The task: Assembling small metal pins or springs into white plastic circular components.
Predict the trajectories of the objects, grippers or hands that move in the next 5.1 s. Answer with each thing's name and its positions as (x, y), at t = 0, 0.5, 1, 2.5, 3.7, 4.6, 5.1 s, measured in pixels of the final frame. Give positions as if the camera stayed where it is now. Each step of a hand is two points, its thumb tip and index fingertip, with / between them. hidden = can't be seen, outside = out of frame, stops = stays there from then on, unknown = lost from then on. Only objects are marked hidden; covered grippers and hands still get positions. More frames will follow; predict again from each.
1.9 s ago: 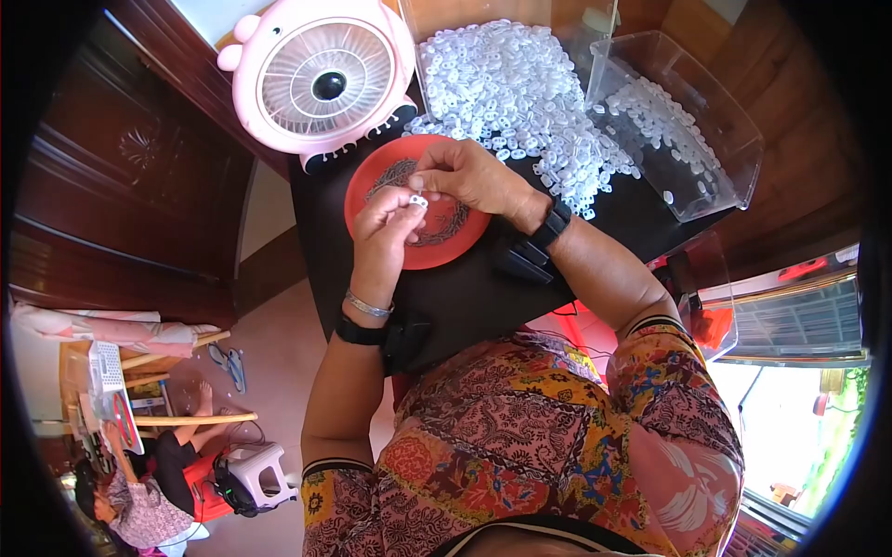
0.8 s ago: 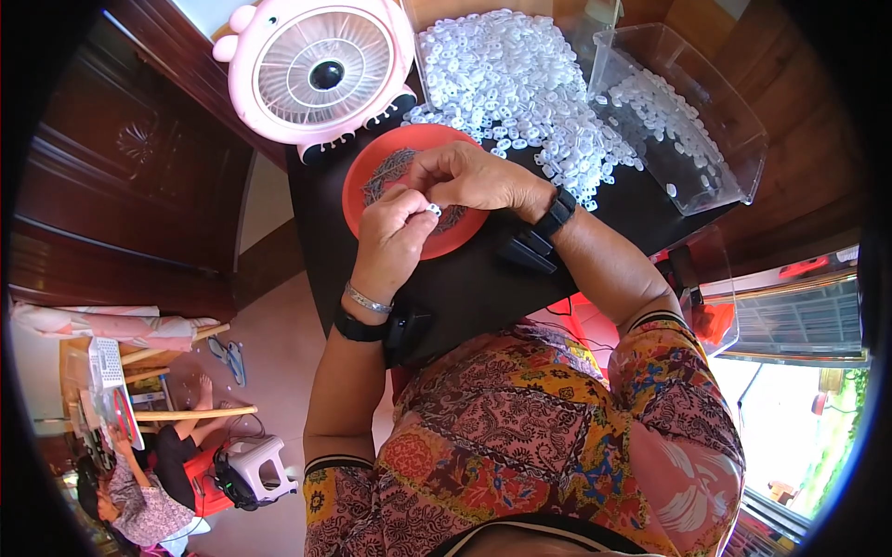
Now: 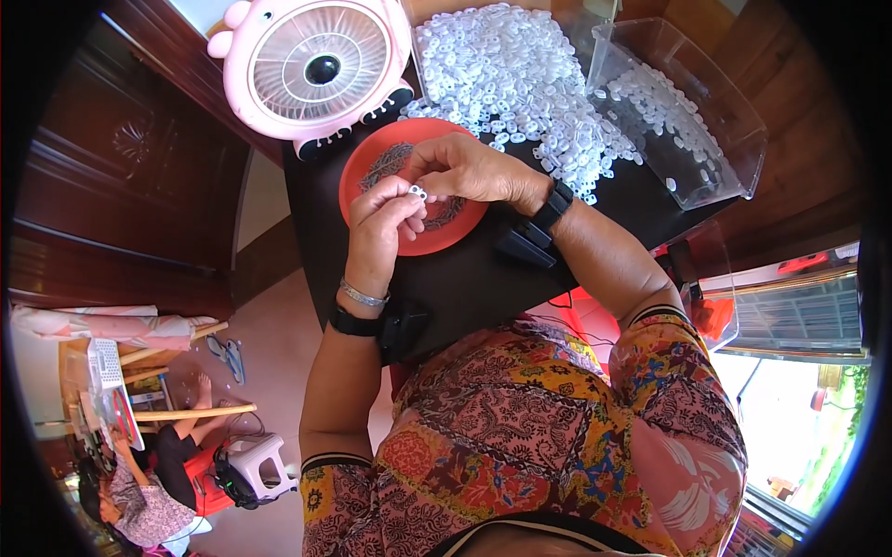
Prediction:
white plastic two-hole piece: (417, 192) (401, 183) (390, 180) (401, 184) (406, 188) (396, 179) (390, 183)
left hand: (411, 194)/(421, 202) (394, 187)/(406, 196) (381, 180)/(392, 193) (392, 186)/(403, 196) (402, 195)/(407, 200) (392, 182)/(402, 188) (384, 186)/(391, 197)
right hand: (422, 191)/(412, 190) (422, 188)/(413, 184) (419, 180)/(414, 172) (411, 185)/(415, 193) (416, 194)/(409, 200) (415, 199)/(413, 192) (414, 166)/(426, 185)

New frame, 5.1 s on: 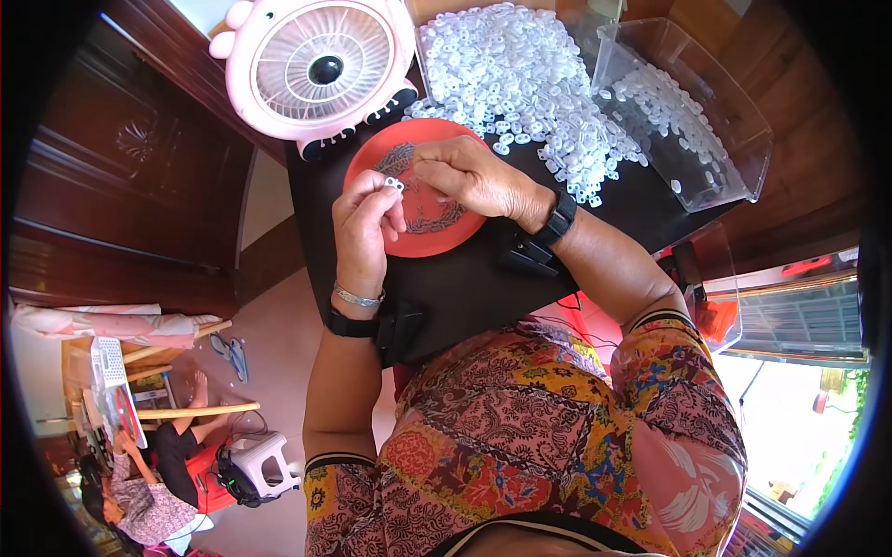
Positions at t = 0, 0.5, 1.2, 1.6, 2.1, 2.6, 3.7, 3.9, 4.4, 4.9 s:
left hand: (388, 187)/(396, 198) (392, 188)/(398, 198) (399, 189)/(405, 203) (407, 191)/(411, 207) (405, 192)/(406, 206) (394, 188)/(397, 198) (401, 186)/(405, 199) (396, 183)/(401, 192) (412, 186)/(412, 195) (413, 186)/(413, 196)
right hand: (419, 167)/(431, 186) (415, 178)/(409, 177) (418, 183)/(416, 182) (420, 183)/(421, 183) (413, 185)/(410, 184) (413, 182)/(408, 183) (427, 147)/(425, 145) (496, 117)/(497, 111) (508, 144)/(509, 138) (497, 153)/(503, 144)

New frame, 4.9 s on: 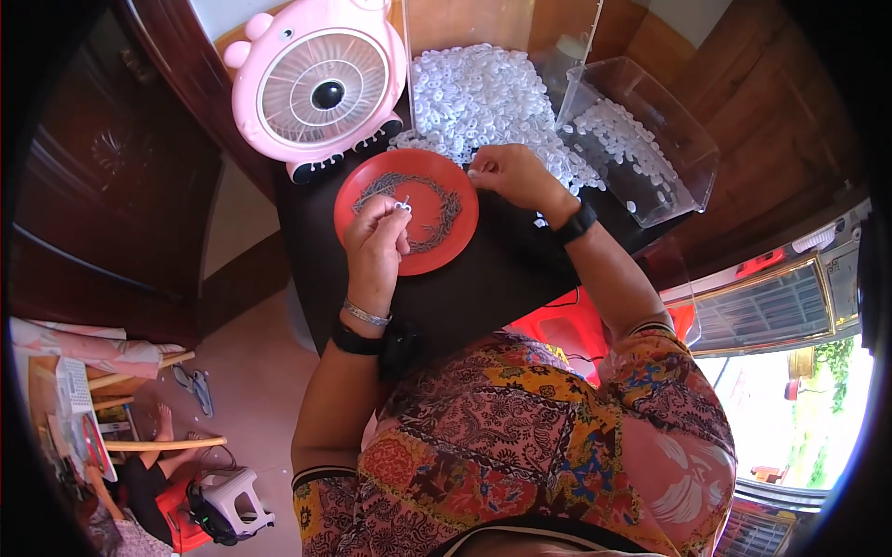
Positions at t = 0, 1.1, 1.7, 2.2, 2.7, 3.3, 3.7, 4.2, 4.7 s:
white plastic oval cap: (472, 171) (406, 195) (402, 204) (403, 203) (407, 213) (409, 217) hidden hidden hidden
right hand: (474, 183)/(479, 175) (418, 197)/(407, 190) (415, 209)/(405, 203) (409, 226)/(403, 202) (404, 230)/(399, 200) (408, 233)/(405, 212) (410, 234)/(405, 219) (412, 230)/(409, 211) (424, 214)/(423, 201)

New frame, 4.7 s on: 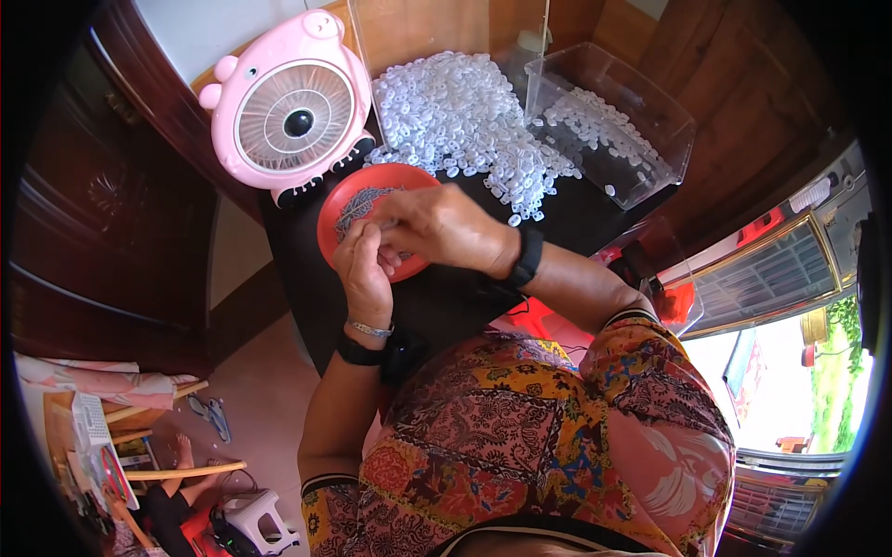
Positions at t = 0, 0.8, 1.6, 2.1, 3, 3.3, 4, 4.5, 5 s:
white plastic two-hole piece: hidden hidden (460, 168) (424, 179) (338, 214) (338, 213) (349, 216) (377, 223) (384, 228)
left hand: (366, 223)/(389, 232) (371, 216)/(387, 230) (375, 216)/(388, 229) (373, 214)/(388, 222) (331, 210)/(341, 220) (337, 214)/(344, 220) (347, 217)/(353, 225) (373, 224)/(378, 236) (382, 229)/(385, 242)
right hand: (395, 223)/(393, 211) (464, 157)/(463, 157) (461, 183)/(459, 173) (384, 217)/(378, 211) (404, 231)/(406, 224) (406, 229)/(409, 225) (391, 207)/(384, 202) (391, 215)/(379, 210) (392, 222)/(385, 216)

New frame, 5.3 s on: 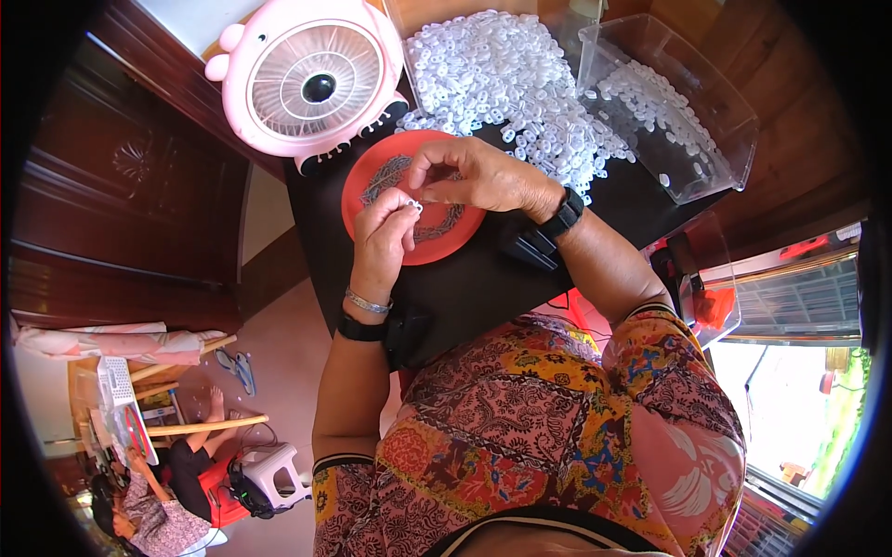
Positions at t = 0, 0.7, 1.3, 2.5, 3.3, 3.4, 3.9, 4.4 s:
white plastic oval cap: hidden hidden hidden (479, 134) (407, 181) (406, 183) (407, 185) (403, 192)
right hand: (425, 201)/(417, 192) (428, 206)/(420, 199) (494, 109)/(491, 107) (487, 133)/(486, 129) (417, 179)/(411, 172) (417, 180)/(410, 173) (416, 183)/(409, 179) (414, 195)/(405, 187)

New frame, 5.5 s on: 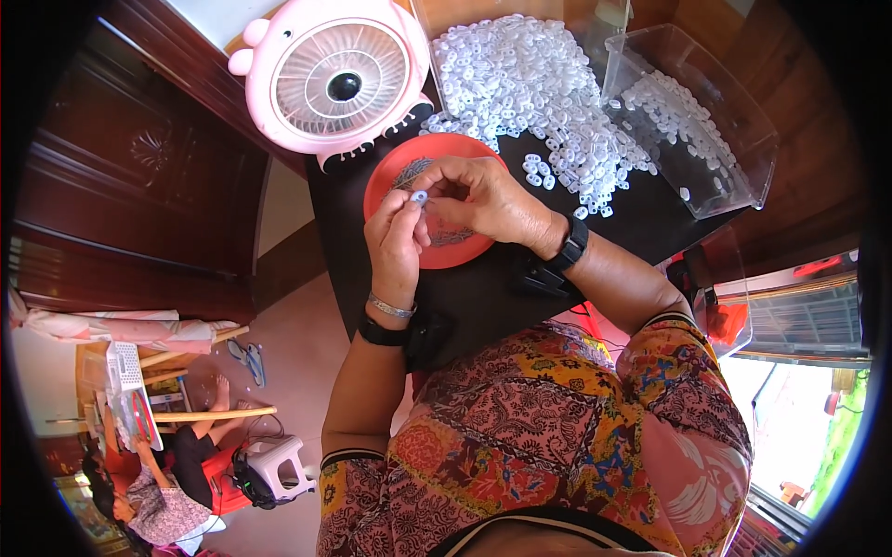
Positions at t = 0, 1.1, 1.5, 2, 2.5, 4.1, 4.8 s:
left hand: (411, 199)/(425, 208) (418, 207)/(427, 218) (413, 208)/(423, 220) (412, 208)/(425, 212) (409, 211)/(431, 211) (412, 211)/(417, 233) (409, 206)/(424, 221)
right hand: (431, 208)/(419, 194) (438, 215)/(422, 200) (438, 214)/(419, 199) (430, 228)/(412, 201) (434, 231)/(426, 203) (436, 235)/(409, 205) (435, 225)/(418, 205)

